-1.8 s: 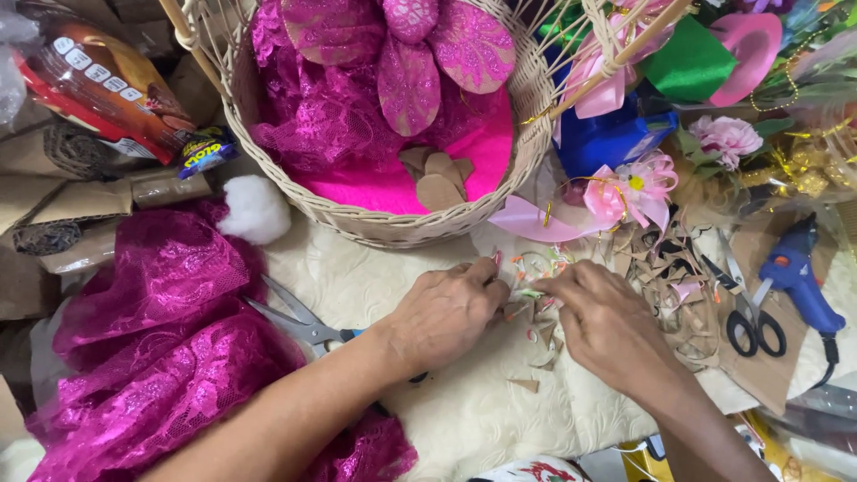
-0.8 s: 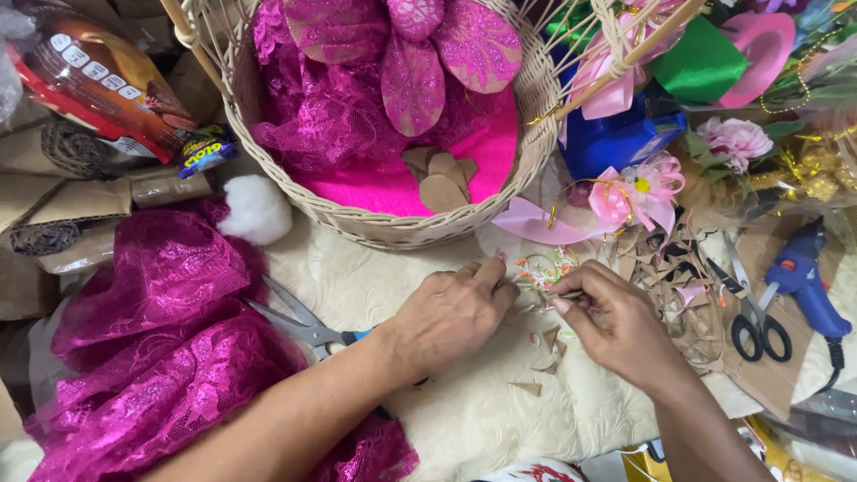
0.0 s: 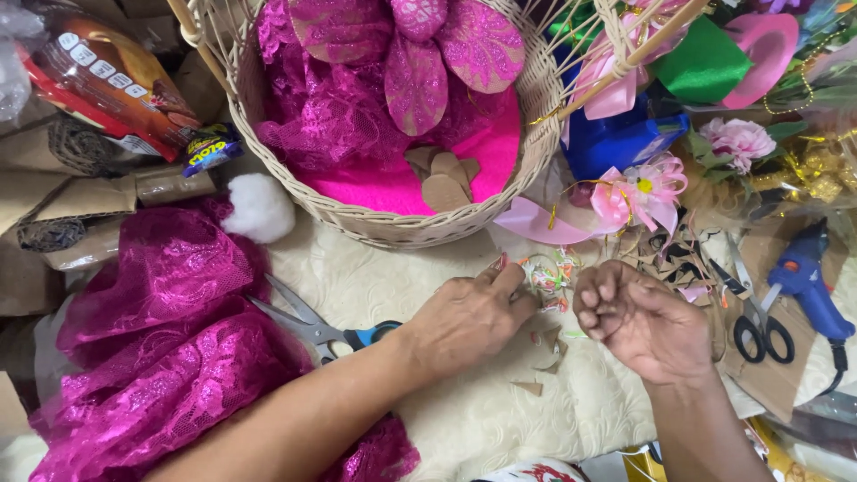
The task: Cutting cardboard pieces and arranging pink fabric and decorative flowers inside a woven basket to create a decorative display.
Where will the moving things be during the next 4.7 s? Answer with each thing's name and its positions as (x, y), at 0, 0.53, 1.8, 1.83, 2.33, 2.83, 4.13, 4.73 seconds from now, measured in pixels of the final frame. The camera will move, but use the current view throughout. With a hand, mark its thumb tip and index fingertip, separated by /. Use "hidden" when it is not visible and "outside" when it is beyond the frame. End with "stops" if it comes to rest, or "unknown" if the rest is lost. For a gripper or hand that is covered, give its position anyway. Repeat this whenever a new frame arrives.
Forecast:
thin cardboard offcuts: (596, 308) (588, 291) (551, 313) (551, 314) (695, 275) hidden hidden hidden
small cardboard scraps: (550, 348) (550, 348) (550, 348) (550, 348) (550, 348) (550, 348) (556, 358) (560, 368)
left hand: (513, 308)/(520, 304) (506, 300)/(515, 299) (497, 293)/(507, 285) (497, 293)/(507, 285) (490, 293)/(506, 282) (535, 322)/(520, 311) (531, 367)/(531, 360) (537, 366)/(536, 367)
right hand: (625, 291)/(608, 298) (583, 299)/(572, 290) (563, 319)/(561, 317) (564, 317)/(562, 319) (702, 275)/(705, 272) (709, 274)/(728, 244) (585, 381)/(584, 375) (569, 394)/(565, 387)

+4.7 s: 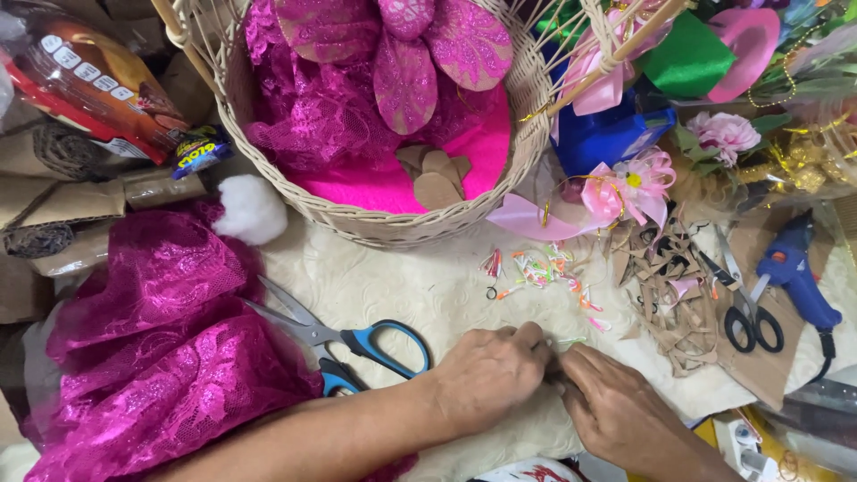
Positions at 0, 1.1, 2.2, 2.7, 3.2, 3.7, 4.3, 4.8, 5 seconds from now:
small cardboard scraps: (554, 364) (708, 276) hidden hidden hidden hidden hidden hidden hidden
triangular cardboard scrap: hidden (550, 376) hidden (634, 326) hidden hidden hidden hidden hidden
left hand: (531, 363)/(531, 364) (534, 352)/(541, 342) (530, 353)/(532, 351) (535, 356)/(528, 368) (564, 373)/(570, 378) (479, 284)/(477, 279) (503, 288)/(498, 276) (523, 311)/(517, 277) (498, 300)/(503, 263)
right hand: (564, 390)/(560, 383) (698, 279)/(691, 256) (576, 377)/(578, 380) (640, 301)/(637, 296) (588, 383)/(578, 382) (707, 271)/(710, 232) (570, 296)/(557, 268) (597, 290)/(592, 283) (696, 255)/(705, 253)

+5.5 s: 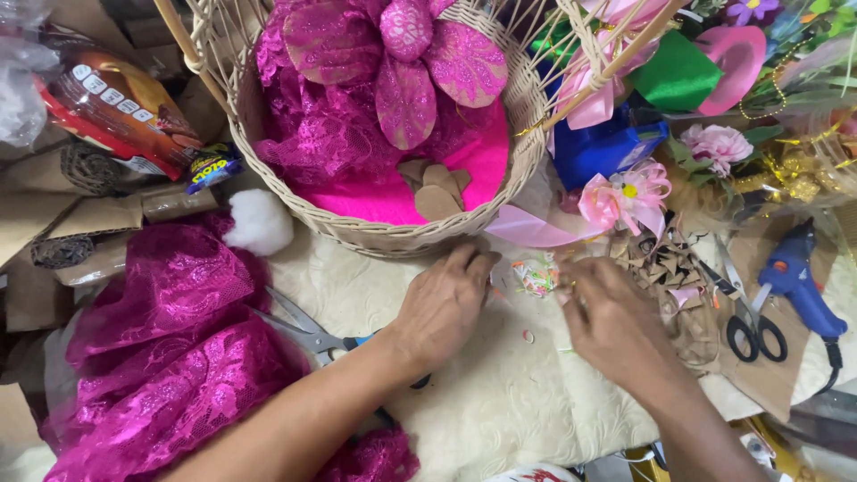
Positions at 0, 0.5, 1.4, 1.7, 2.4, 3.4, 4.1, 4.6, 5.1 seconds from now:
bunch of small colorful flower stamens: (537, 278) (532, 285) (525, 285) (536, 287) (526, 285) (523, 291) stops
gold twist tie: (556, 233) (570, 241) hidden hidden hidden hidden (596, 334) (610, 267) (627, 188)
left hand: (485, 282)/(491, 260) (495, 283)/(509, 259) (507, 283)/(517, 261) (516, 295)/(519, 259) (504, 271)/(507, 249) (484, 268)/(497, 247) (349, 322)/(358, 298) (232, 381)/(239, 355) (148, 412)/(144, 387)
right hand: (568, 299)/(562, 277) (562, 291)/(551, 264) (536, 273)/(533, 272) (539, 260)/(541, 279) (544, 263)/(530, 264) (533, 281)/(529, 269) (544, 257)/(534, 244) (833, 70)/(838, 62) (608, 173)/(609, 163)

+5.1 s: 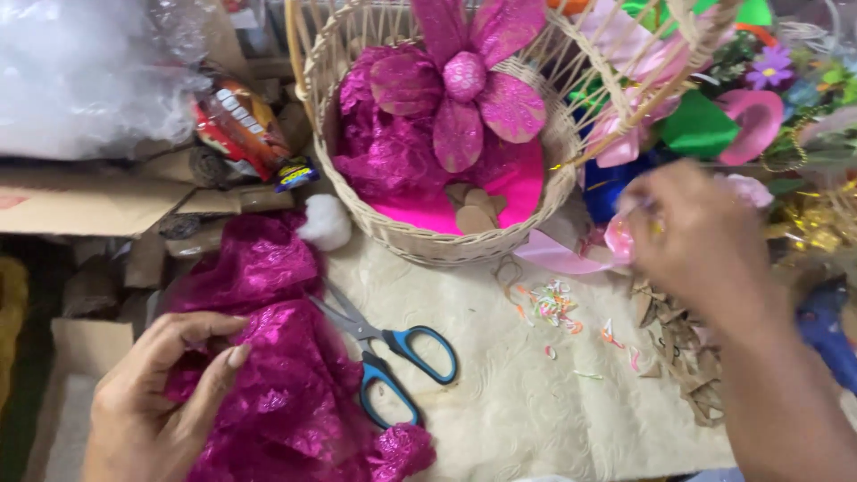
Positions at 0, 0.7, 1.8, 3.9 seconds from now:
magenta lace fabric: (274, 361) (274, 361) (241, 379) (306, 320)
blue-handled scissors: (370, 337) (370, 337) (473, 355) (492, 364)
white cotton ball: (324, 222) (324, 222) (324, 222) (623, 291)
gold twist tie: (648, 214) (724, 250) (724, 250) hidden
left hand: (242, 349)/(242, 329) (272, 337)/(207, 286) (137, 300)/(127, 312) (57, 407)/(6, 307)
right hand: (633, 203)/(635, 195) (505, 342)/(496, 308) (479, 339)/(475, 309) (628, 227)/(632, 222)

